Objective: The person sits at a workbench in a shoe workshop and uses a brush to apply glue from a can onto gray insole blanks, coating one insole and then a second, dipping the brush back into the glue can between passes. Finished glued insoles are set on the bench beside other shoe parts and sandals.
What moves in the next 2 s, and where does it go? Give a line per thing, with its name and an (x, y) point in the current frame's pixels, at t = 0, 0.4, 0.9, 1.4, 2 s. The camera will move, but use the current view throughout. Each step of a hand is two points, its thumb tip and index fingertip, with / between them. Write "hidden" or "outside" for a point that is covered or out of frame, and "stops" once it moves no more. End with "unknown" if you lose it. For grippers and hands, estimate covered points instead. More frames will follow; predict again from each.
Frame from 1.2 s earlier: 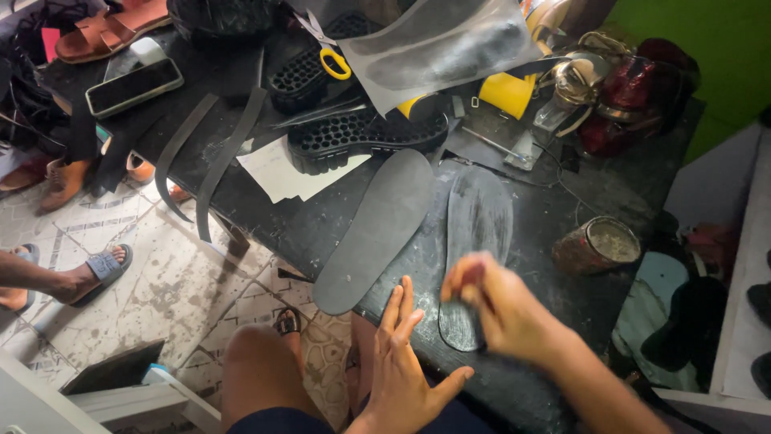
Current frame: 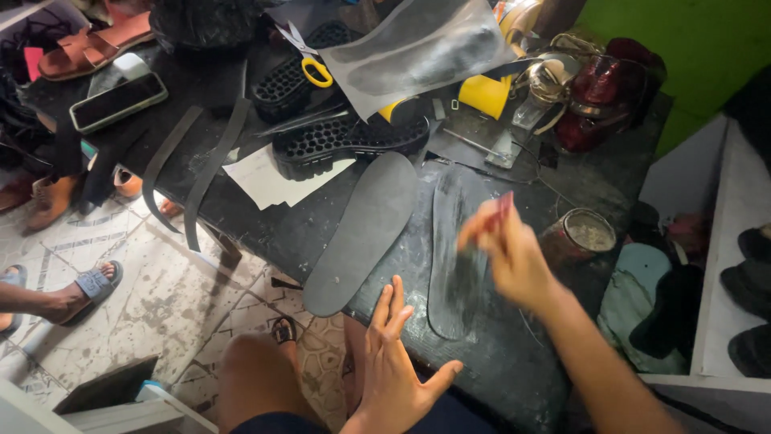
red-handled glue brush: (496, 215) (593, 150) (578, 271) (582, 263) (585, 268)
glue-streaked gray insole: (458, 253) (458, 253) (458, 253) (467, 204) (470, 199)
left hand: (457, 364)/(410, 310) (462, 362)/(410, 304) (480, 286)/(443, 231) (470, 257)/(418, 217) (489, 274)/(441, 211)
right hand: (481, 232)/(477, 219) (554, 151)/(591, 143) (554, 258)/(587, 261) stops

